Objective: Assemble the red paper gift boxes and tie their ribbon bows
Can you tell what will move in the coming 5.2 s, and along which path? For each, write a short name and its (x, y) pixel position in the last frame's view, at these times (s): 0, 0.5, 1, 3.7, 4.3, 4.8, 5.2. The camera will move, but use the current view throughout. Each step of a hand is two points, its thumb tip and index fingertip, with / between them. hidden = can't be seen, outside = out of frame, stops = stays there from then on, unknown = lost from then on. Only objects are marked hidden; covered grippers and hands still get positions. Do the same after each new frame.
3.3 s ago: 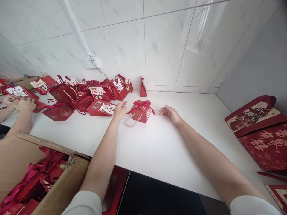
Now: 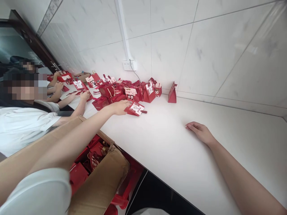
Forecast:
red triangular gift box with white card and window: (135, 109) (134, 107) (179, 110) (200, 109) (183, 114) stops
left hand: (128, 113)/(134, 105) (139, 116)/(147, 103) (185, 107)/(174, 94) (191, 103)/(189, 100) (184, 104)/(182, 108) (184, 103)/(179, 106) (183, 104)/(183, 107)
right hand: (189, 125)/(187, 127) (188, 123)/(186, 125) (193, 119)/(195, 113) outside (190, 108)/(186, 108) stops

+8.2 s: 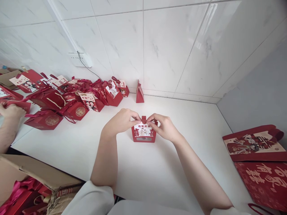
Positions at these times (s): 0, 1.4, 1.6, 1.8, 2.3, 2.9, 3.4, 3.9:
left hand: (141, 121)/(142, 124) (148, 113)/(142, 119) (147, 113)/(144, 119) (148, 113)/(143, 120) (146, 115)/(147, 118) (146, 116)/(147, 119) (148, 122)/(146, 123) (149, 125)/(146, 125)
right hand: (151, 123)/(149, 123) (156, 119)/(146, 117) (156, 119)/(146, 116) (156, 118)/(146, 116) (156, 116)/(151, 116) (153, 118)/(152, 114) (152, 122)/(151, 123) (152, 123)/(151, 125)

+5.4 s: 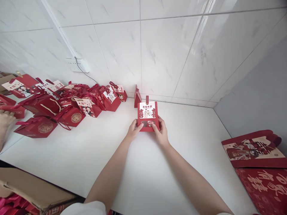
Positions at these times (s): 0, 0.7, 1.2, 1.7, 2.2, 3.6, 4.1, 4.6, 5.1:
red triangular gift box with white card and window: (148, 116) (148, 114) (147, 113) (147, 113) (146, 114) (145, 115) (151, 111) (149, 117) (147, 115)
left hand: (142, 124)/(141, 122) (140, 121)/(140, 122) (139, 119)/(139, 121) (139, 120)/(141, 120) (139, 119)/(142, 118) (138, 119)/(141, 116) (139, 121)/(138, 119) (146, 125)/(145, 118) (144, 124)/(142, 127)
right hand: (154, 124)/(156, 118) (156, 121)/(154, 117) (155, 121)/(152, 116) (156, 121)/(153, 116) (155, 121)/(152, 117) (154, 122)/(152, 117) (159, 119)/(160, 113) (157, 121)/(155, 116) (151, 125)/(152, 128)

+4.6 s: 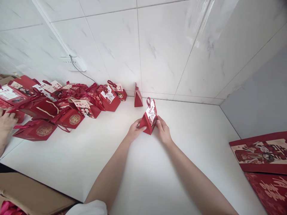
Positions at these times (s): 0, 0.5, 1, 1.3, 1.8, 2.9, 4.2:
left hand: (147, 127)/(146, 119) (145, 125)/(143, 128) (145, 127)/(143, 129) (142, 128)/(141, 127) (143, 127)/(142, 130) (142, 127)/(142, 128) (139, 121)/(139, 121)
right hand: (158, 122)/(156, 116) (152, 126)/(153, 129) (153, 128)/(153, 130) (152, 128)/(152, 131) (153, 127)/(154, 129) (154, 129)/(154, 133) (156, 122)/(157, 123)

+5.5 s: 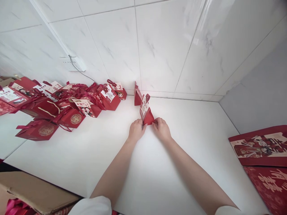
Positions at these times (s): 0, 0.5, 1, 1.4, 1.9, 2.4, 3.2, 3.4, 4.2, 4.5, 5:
red triangular gift box with white card and window: (146, 112) (150, 113) (149, 112) (154, 112) (151, 110) (152, 115) stops
left hand: (147, 124)/(144, 125) (144, 124)/(144, 128) (145, 125)/(145, 129) (140, 118)/(140, 115) (145, 120)/(144, 114) stops
right hand: (155, 123)/(154, 122) (155, 122)/(155, 126) (156, 122)/(155, 126) (150, 128)/(148, 127) (160, 118)/(159, 114) (155, 119)/(156, 115) (157, 118)/(155, 118) stops

